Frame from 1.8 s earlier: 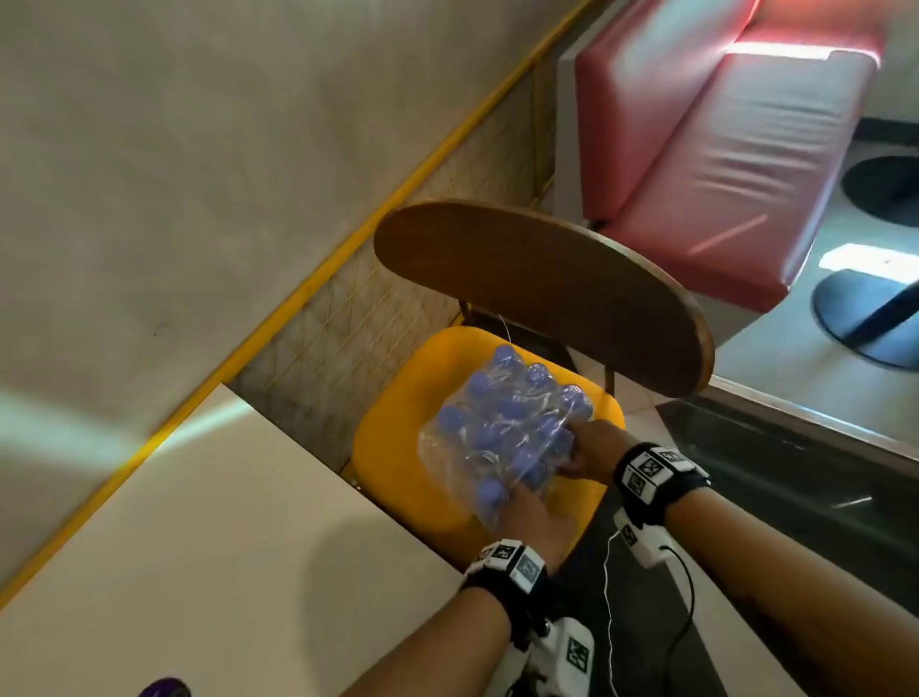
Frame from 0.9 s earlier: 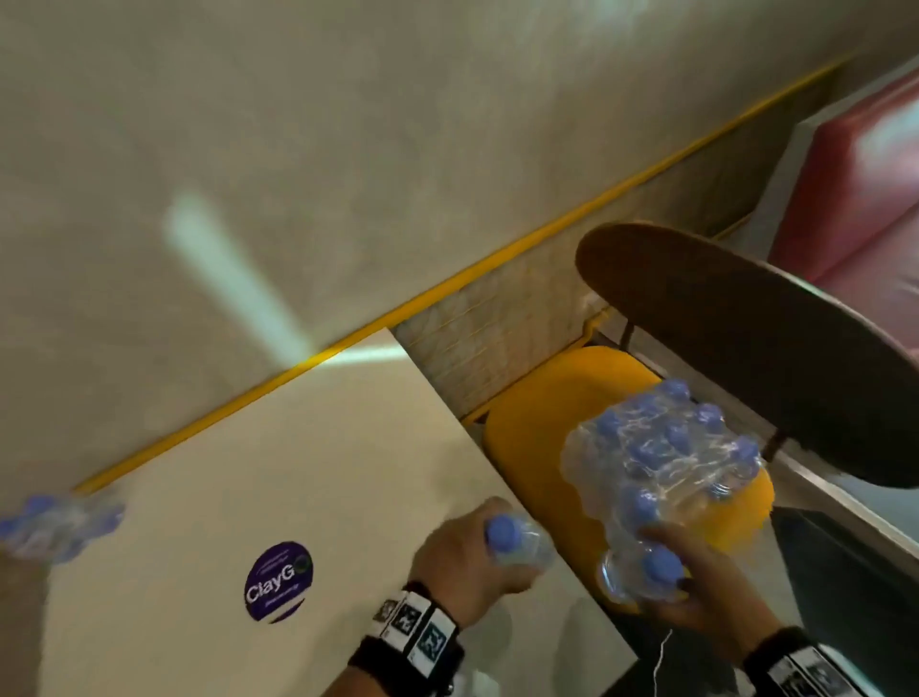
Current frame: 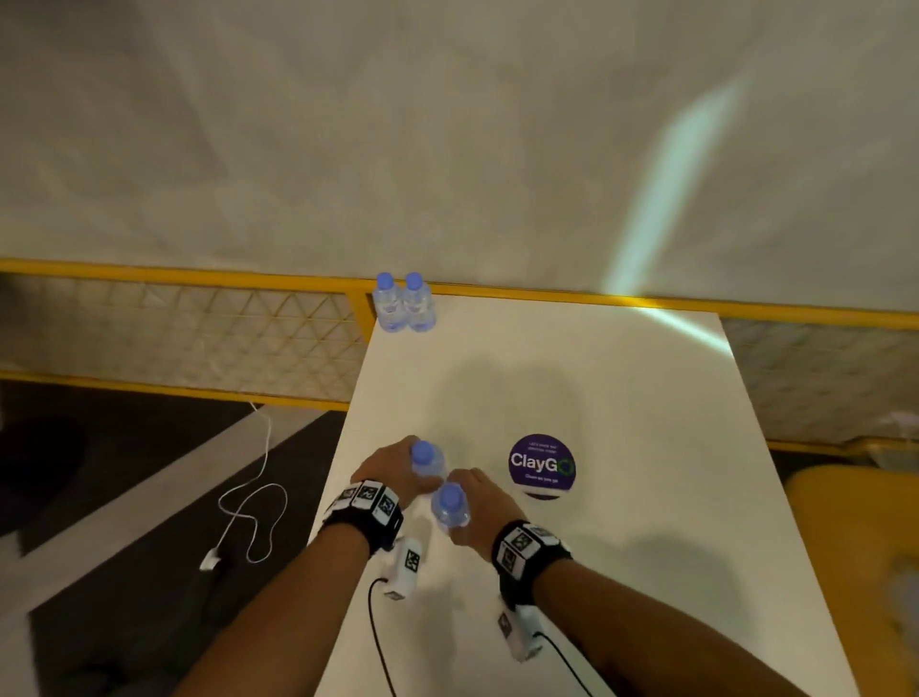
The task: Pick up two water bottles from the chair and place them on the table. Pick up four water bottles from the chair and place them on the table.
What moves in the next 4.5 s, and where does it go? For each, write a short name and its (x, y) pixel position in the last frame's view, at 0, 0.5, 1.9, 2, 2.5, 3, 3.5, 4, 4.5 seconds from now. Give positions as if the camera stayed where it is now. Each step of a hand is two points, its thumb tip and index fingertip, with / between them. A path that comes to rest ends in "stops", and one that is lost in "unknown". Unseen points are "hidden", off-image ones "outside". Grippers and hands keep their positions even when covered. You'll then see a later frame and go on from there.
small blue-capped water bottle: (451, 507) (452, 467) hidden hidden hidden (455, 466) stops
small blue-capped water bottle: outside outside outside outside outside outside (558, 543) (401, 521) (402, 499)
small blue-capped water bottle: outside outside outside outside outside outside (673, 584) (462, 521) (448, 507)
left hand: (443, 481)/(428, 457) (433, 483)/(422, 459) outside outside outside outside (568, 577)/(551, 543) (421, 544)/(405, 518) (426, 522)/(417, 509)
right hand: (447, 535)/(447, 493) (448, 495)/(453, 459) outside outside outside outside (662, 621)/(662, 574) (450, 554)/(462, 515) (429, 538)/(444, 508)

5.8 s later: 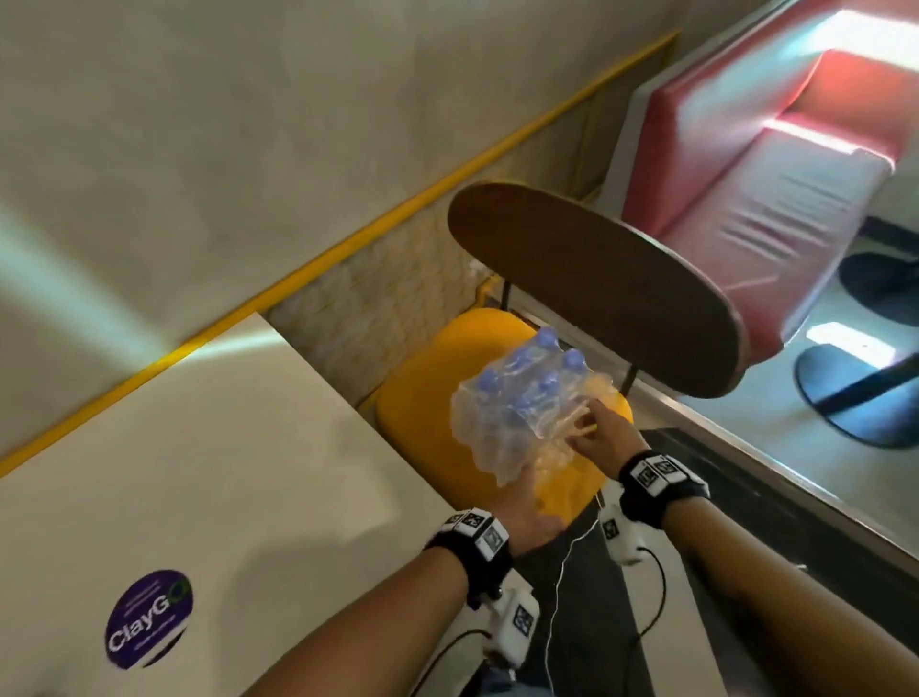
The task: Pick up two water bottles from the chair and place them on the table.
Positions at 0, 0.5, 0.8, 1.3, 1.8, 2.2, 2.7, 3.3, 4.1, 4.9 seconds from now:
small blue-capped water bottle: hidden (518, 420) (551, 456) (346, 535) (81, 677) (79, 695) (81, 688) outside stops
small blue-capped water bottle: hidden (565, 390) (518, 442) (393, 579) outside outside outside hidden hidden hidden
left hand: (565, 529)/(545, 458) (540, 422)/(521, 430) (557, 473)/(544, 439) (340, 580)/(315, 539) outside outside outside (74, 678)/(87, 619) (560, 447)/(549, 443) (555, 472)/(553, 435)
right hand: (567, 443)/(576, 420) (543, 414)/(548, 397) unknown

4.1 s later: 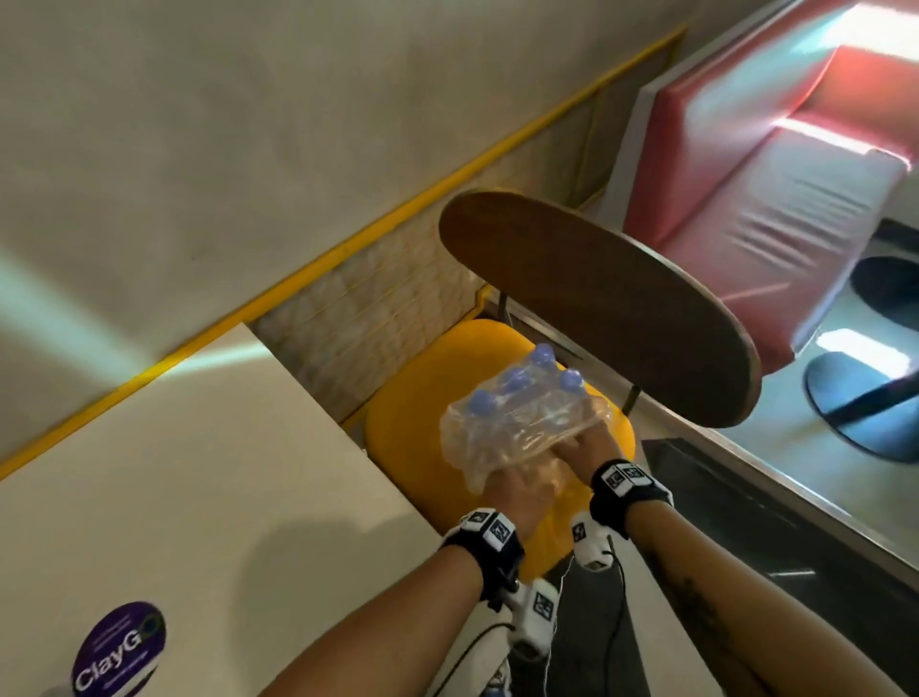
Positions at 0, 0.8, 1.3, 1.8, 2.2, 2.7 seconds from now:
small blue-capped water bottle: hidden (541, 485) (403, 548) outside outside outside
small blue-capped water bottle: hidden (574, 441) (546, 460) (343, 652) outside outside
left hand: (554, 478)/(542, 473) (548, 506)/(547, 464) (413, 582)/(405, 521) outside/(40, 674) outside outside
right hand: (551, 445)/(568, 426) (560, 458)/(568, 438) (525, 490)/(543, 470) (373, 663)/(359, 584) outside outside

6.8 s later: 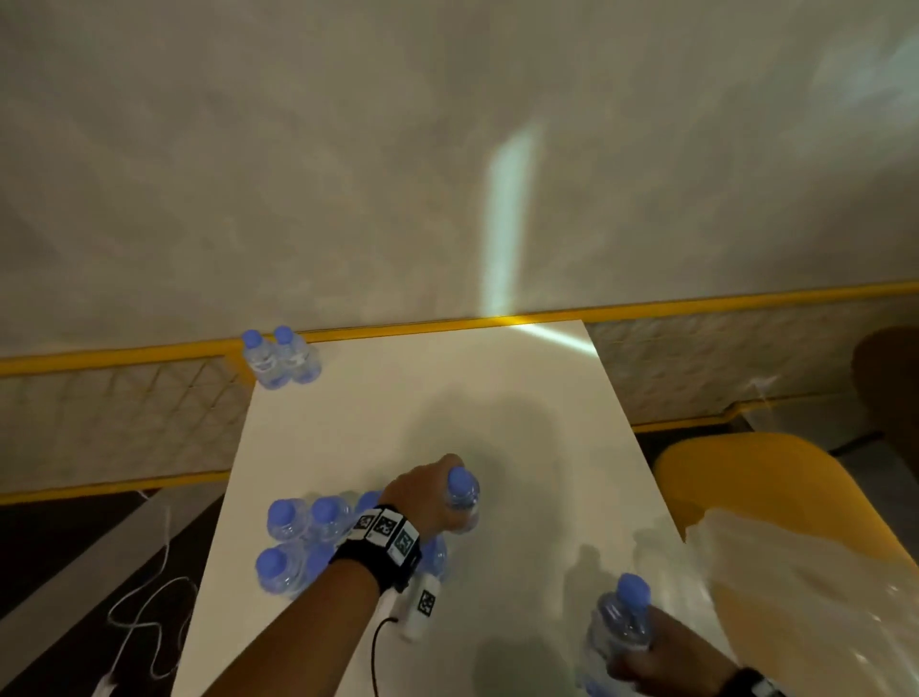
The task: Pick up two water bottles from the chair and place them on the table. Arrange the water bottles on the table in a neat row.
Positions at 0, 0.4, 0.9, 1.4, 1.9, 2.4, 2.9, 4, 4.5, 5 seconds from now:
small blue-capped water bottle: (289, 519) (289, 519) (289, 519) (289, 519) (282, 521) (275, 523) (288, 456) (289, 385) (294, 378) (294, 378)
small blue-capped water bottle: (280, 568) (280, 568) (280, 568) (280, 568) (282, 569) (285, 571) (255, 486) (265, 391) (258, 384) (258, 384)
small blue-capped water bottle: (617, 632) (487, 551) (470, 550) stops
clear plastic bottle-pack wrap: (811, 604) (767, 644) hidden hidden hidden hidden hidden hidden hidden hidden
left hand: (477, 515)/(462, 485) (468, 522)/(462, 490) (449, 522)/(456, 492) (448, 528)/(458, 493) (344, 504)/(346, 480) (281, 564)/(282, 549) (242, 470)/(240, 471) (252, 377)/(253, 364) (266, 403)/(256, 381) (327, 524)/(333, 512)
right hand: (606, 663)/(601, 620) (468, 586)/(479, 548) (455, 572)/(462, 551) (457, 585)/(464, 551) (435, 524)/(430, 482) (276, 528)/(276, 510) (286, 445)/(286, 430) (285, 364)/(290, 364) (274, 440)/(281, 418) (316, 571)/(324, 588)

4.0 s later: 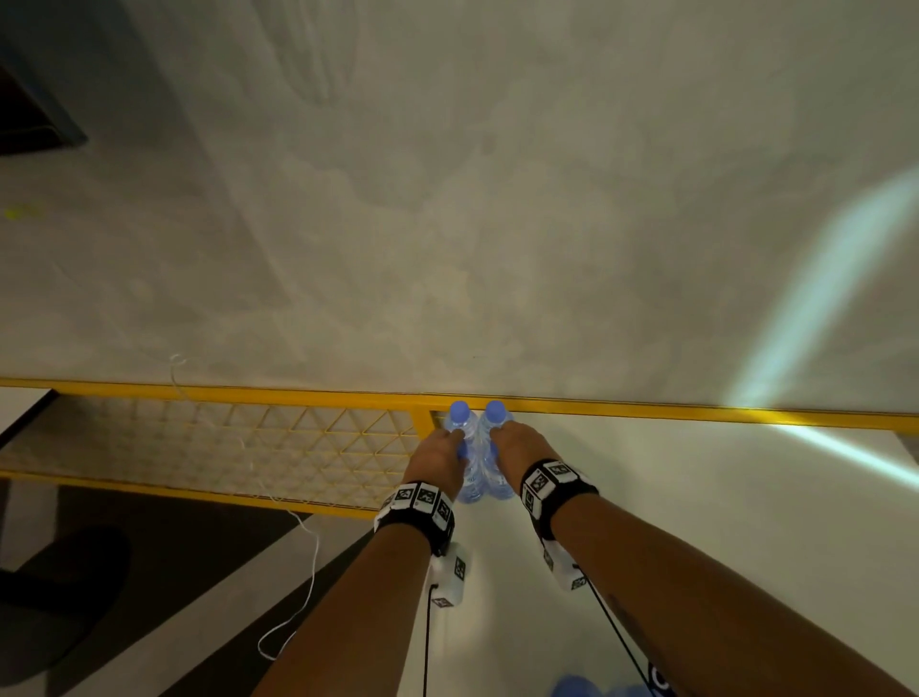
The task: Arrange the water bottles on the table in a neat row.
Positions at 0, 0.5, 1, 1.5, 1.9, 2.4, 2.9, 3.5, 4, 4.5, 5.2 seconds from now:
small blue-capped water bottle: hidden hidden outside (566, 623) (555, 449) (541, 427) (539, 421) stops
small blue-capped water bottle: hidden hidden outside outside (570, 523) (544, 471) (536, 465) stops
small blue-capped water bottle: outside outside outside outside outside hidden hidden hidden outside (646, 679) (586, 437)
small blue-capped water bottle: outside outside outside outside outside hidden hidden hidden outside outside (595, 497)
left hand: (461, 460)/(460, 442) (491, 512)/(476, 476) outside (586, 638)/(561, 603) (558, 438)/(546, 424) (537, 425)/(537, 408) (531, 420)/(533, 397) (661, 641)/(660, 607) outside (641, 668)/(636, 634) (578, 431)/(576, 413)
right hand: (500, 451)/(502, 449) (520, 588)/(518, 544) outside outside (570, 518)/(577, 503) (548, 451)/(549, 442) (543, 446)/(541, 434) outside/(611, 680) outside outside (595, 484)/(592, 472)

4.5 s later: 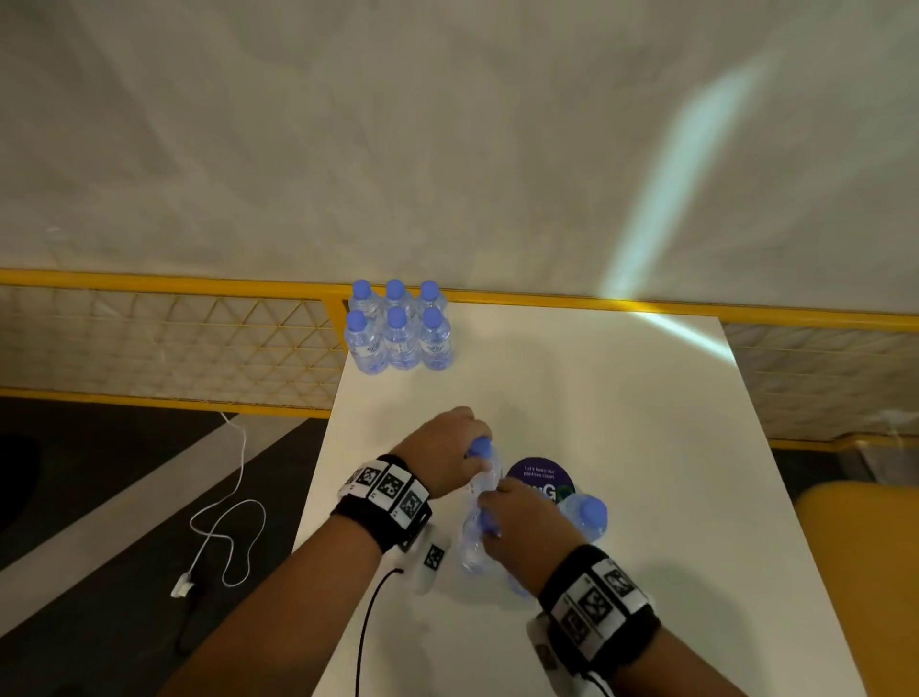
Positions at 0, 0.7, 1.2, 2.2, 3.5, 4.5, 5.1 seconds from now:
small blue-capped water bottle: (484, 466) (470, 312) (469, 301) stops
small blue-capped water bottle: (480, 539) (470, 358) (465, 343) stops
small blue-capped water bottle: hidden hidden hidden (542, 513) (503, 313) (505, 307) (510, 296)
small blue-capped water bottle: hidden hidden hidden (536, 566) (511, 352) (504, 341) (514, 338)
left hand: (484, 463)/(486, 444) (466, 306)/(466, 292) (461, 304)/(469, 285) (546, 527)/(541, 518) (502, 309)/(503, 293) (495, 313)/(505, 281) (592, 496)/(593, 483)
right hand: (487, 522)/(484, 511) (472, 344)/(472, 336) (465, 320)/(464, 315) (541, 558)/(540, 541) (510, 342)/(517, 341) (505, 328)/(514, 325) (602, 547)/(600, 521)

